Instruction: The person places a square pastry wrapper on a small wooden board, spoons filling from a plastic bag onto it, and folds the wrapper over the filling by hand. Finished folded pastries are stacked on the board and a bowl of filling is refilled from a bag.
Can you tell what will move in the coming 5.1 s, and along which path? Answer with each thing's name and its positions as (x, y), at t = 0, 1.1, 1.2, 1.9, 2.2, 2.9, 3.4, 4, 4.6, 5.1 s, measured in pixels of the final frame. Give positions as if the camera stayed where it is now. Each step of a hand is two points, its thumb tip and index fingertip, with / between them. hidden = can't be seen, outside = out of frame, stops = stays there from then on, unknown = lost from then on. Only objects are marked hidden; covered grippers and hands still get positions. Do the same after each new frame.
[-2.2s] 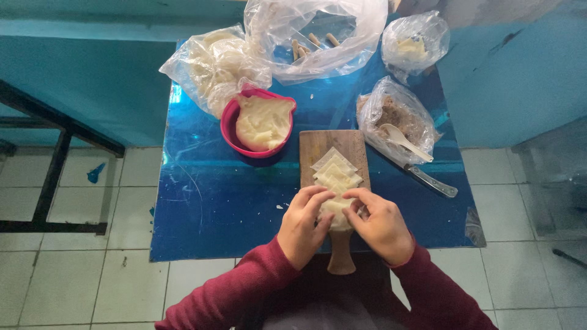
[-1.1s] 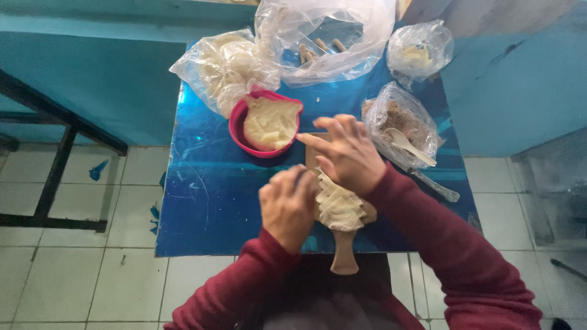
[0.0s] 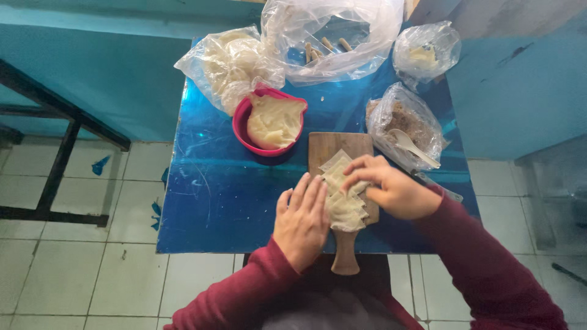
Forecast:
left hand: (324, 210)/(322, 182) (327, 212)/(322, 175) (327, 212)/(322, 174) (327, 212)/(324, 173) (329, 212)/(324, 174) (329, 210)/(323, 172) (328, 208)/(321, 171) (323, 209)/(318, 172) (325, 211)/(317, 188) (317, 216)/(309, 214)
right hand: (370, 195)/(345, 192) (360, 193)/(333, 180) (358, 188)/(331, 177) (376, 156)/(338, 150) (379, 154)/(343, 148) (378, 192)/(343, 193) (375, 214)/(340, 215) (418, 181)/(414, 173) (412, 141)/(419, 142) (424, 140)/(422, 140)

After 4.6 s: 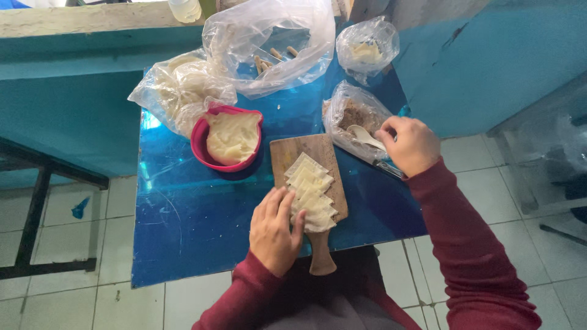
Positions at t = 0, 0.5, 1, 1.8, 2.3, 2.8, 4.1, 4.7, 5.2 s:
white plastic spoon: (370, 138) (378, 132) (344, 204) (333, 219) (366, 131) stops
left hand: (303, 212)/(291, 191) (296, 219)/(288, 218) (301, 220)/(292, 219) (303, 222)/(297, 214) (306, 222)/(306, 208) (310, 224)/(310, 209) (304, 236)/(313, 222) (309, 229)/(310, 224) (310, 216)/(308, 212)
right hand: (376, 130)/(383, 130) (386, 128)/(386, 127) (364, 207)/(363, 206) (364, 235)/(354, 226) (383, 149)/(390, 135) (338, 225)/(343, 223) (329, 231)/(328, 215) (327, 223)/(328, 217) (322, 216)/(325, 208)

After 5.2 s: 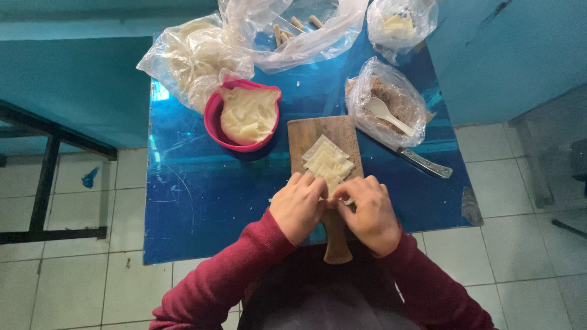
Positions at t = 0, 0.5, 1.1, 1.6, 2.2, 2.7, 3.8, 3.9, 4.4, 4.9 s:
square pastry wrapper: (332, 201) (332, 199) (333, 198) (333, 193) (332, 190) (327, 190) (328, 76) (302, 14) hidden hidden
left hand: (323, 202)/(321, 197) (318, 207)/(321, 204) (318, 207)/(322, 201) (322, 198)/(324, 190) (322, 202)/(324, 194) (322, 194)/(320, 189) (322, 200)/(323, 194) (318, 201)/(324, 190) (320, 199)/(316, 194) (314, 200)/(310, 192)
right hand: (335, 203)/(339, 194) (340, 206)/(336, 199) (341, 207)/(337, 199) (342, 202)/(338, 195) (341, 198)/(337, 191) (335, 195)/(335, 188) (336, 76)/(336, 76) (336, 38)/(336, 14) (409, 139)/(421, 132) (397, 115)/(405, 104)

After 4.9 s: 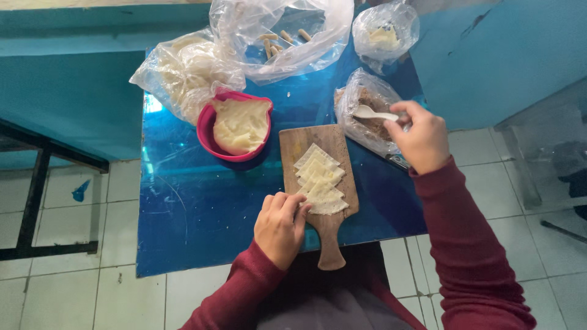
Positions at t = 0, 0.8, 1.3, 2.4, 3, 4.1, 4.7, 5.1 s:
white plastic spoon: (378, 115) (380, 108) (382, 131) (353, 177) (340, 200) (361, 170) (356, 178) (372, 125)
left hand: (307, 207)/(302, 199) (308, 206)/(302, 198) (310, 206)/(303, 199) (307, 205)/(303, 196) (312, 209)/(298, 198) (309, 206)/(305, 194) (311, 203)/(308, 190) (317, 200)/(315, 186)
right hand: (385, 122)/(393, 111) (394, 97)/(391, 97) (417, 129)/(411, 128) (381, 172)/(376, 170) (373, 217)/(359, 207) (390, 169)/(383, 166) (382, 185)/(378, 182) (387, 140)/(389, 124)

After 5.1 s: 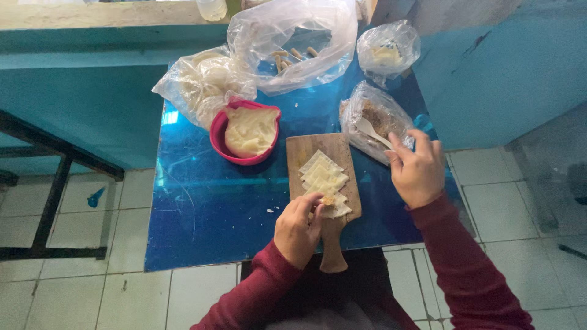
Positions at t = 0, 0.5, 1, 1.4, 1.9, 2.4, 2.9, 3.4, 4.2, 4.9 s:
left hand: (321, 208)/(319, 194) (323, 206)/(320, 191) (324, 212)/(326, 185) (320, 220)/(325, 208) (325, 225)/(324, 213) (322, 213)/(319, 209) (324, 204)/(318, 200) (317, 211)/(317, 207) (317, 206)/(318, 202) (316, 202)/(317, 196)
right hand: (391, 152)/(393, 137) (343, 211)/(348, 208) (341, 207)/(340, 201) (337, 212)/(337, 205) (336, 211)/(335, 206) (334, 210)/(334, 205) (331, 202)/(338, 196) (334, 207)/(331, 202) (338, 206)/(332, 197) (333, 201)/(331, 197)

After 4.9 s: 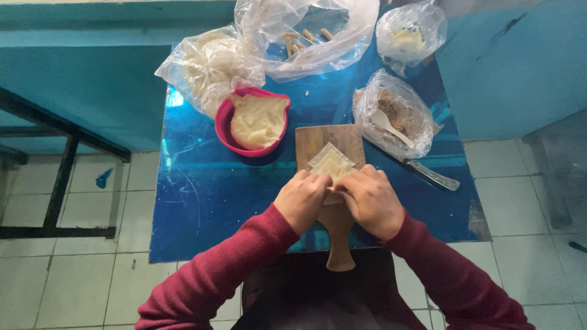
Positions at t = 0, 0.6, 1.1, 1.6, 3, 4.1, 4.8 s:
white plastic spoon: (392, 128) (392, 128) (392, 128) (392, 128) (395, 111) (412, 118) (419, 125)
square pastry wrapper: (331, 189) (330, 186) (332, 184) (353, 161) hidden hidden hidden
left hand: (324, 195)/(325, 189) (323, 191)/(324, 180) (325, 196)/(321, 182) (331, 197)/(327, 183) (323, 202)/(309, 193) (325, 198)/(320, 184) (324, 198)/(319, 182)
right hand: (341, 195)/(339, 190) (339, 189)/(338, 184) (342, 192)/(338, 183) (356, 163)/(347, 162) (394, 109)/(396, 102) (430, 113)/(426, 112) (440, 122)/(436, 120)

